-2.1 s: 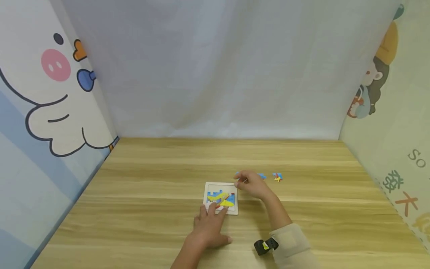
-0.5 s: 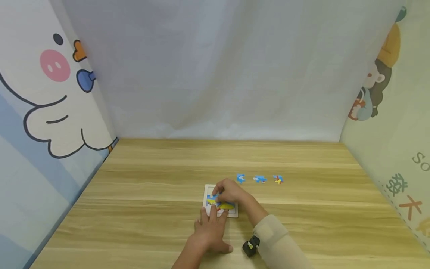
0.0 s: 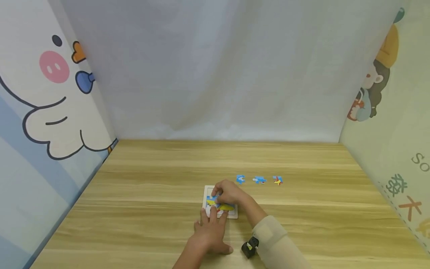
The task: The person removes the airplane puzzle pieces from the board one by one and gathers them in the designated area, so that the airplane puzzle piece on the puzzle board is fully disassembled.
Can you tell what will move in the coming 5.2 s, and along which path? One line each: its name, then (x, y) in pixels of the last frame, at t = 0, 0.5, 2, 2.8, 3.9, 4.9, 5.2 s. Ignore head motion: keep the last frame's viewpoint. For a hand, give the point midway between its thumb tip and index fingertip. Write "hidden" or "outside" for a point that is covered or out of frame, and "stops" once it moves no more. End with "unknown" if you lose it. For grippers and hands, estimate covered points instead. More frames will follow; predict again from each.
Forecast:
blue and yellow puzzle piece with wing tip: (211, 200) (211, 199) (233, 194) (242, 193) (241, 194) hidden hidden
right hand: (212, 196) (212, 194) (233, 187) (241, 187) (237, 187) (219, 192) (218, 195)

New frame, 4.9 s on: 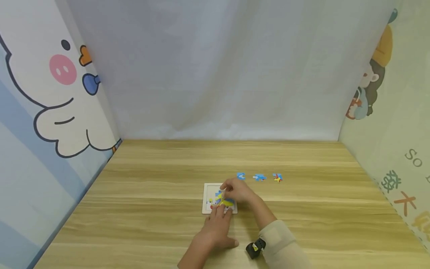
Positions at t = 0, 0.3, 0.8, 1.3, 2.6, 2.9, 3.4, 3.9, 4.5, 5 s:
yellow and blue puzzle piece with fuselage: (220, 197) (220, 197) (221, 196) (220, 195) (237, 193) (246, 193) (258, 192) (264, 190) stops
right hand: (220, 189) (219, 191) (219, 191) (220, 189) (236, 184) (244, 183) (255, 182) stops

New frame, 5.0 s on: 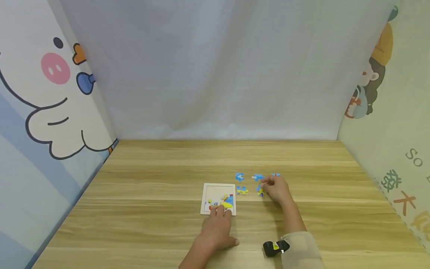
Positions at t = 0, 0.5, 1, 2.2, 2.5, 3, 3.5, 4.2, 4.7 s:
blue puzzle piece with yellow tab and red spot: (228, 199) (228, 199) (228, 199) (229, 199) (228, 199) (227, 199) (229, 197) (248, 194) (257, 192)
right hand: (256, 181) (247, 185) (242, 189) (229, 195) (228, 196) (228, 194) (230, 191) (245, 188) (254, 185)

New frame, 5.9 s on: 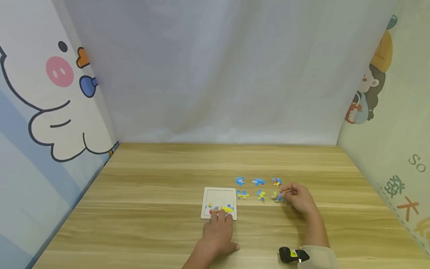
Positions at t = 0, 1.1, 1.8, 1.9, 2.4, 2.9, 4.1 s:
right hand: (275, 190) (277, 188) (262, 185) (257, 185) (234, 184) (214, 191) (207, 199)

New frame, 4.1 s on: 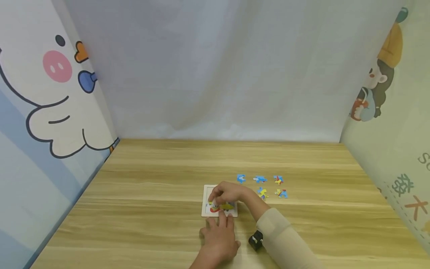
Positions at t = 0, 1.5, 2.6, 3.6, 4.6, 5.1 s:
white corner puzzle piece with red patch: (210, 207) (217, 201) (234, 203) (245, 207) stops
right hand: (210, 198) (217, 190) (233, 193) (242, 197) (239, 194) (234, 190)

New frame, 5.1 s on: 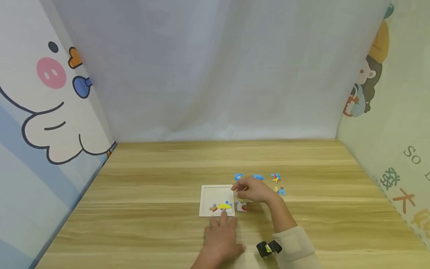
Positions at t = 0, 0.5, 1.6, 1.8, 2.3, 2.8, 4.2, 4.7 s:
white edge puzzle piece with red and yellow stripe: (216, 208) (216, 208) (214, 207) (214, 208) (214, 208) (214, 207) (227, 204) (238, 204)
right hand: (232, 190) (223, 188) (213, 201) (214, 201) (214, 201) (214, 200) (227, 198) (238, 197)

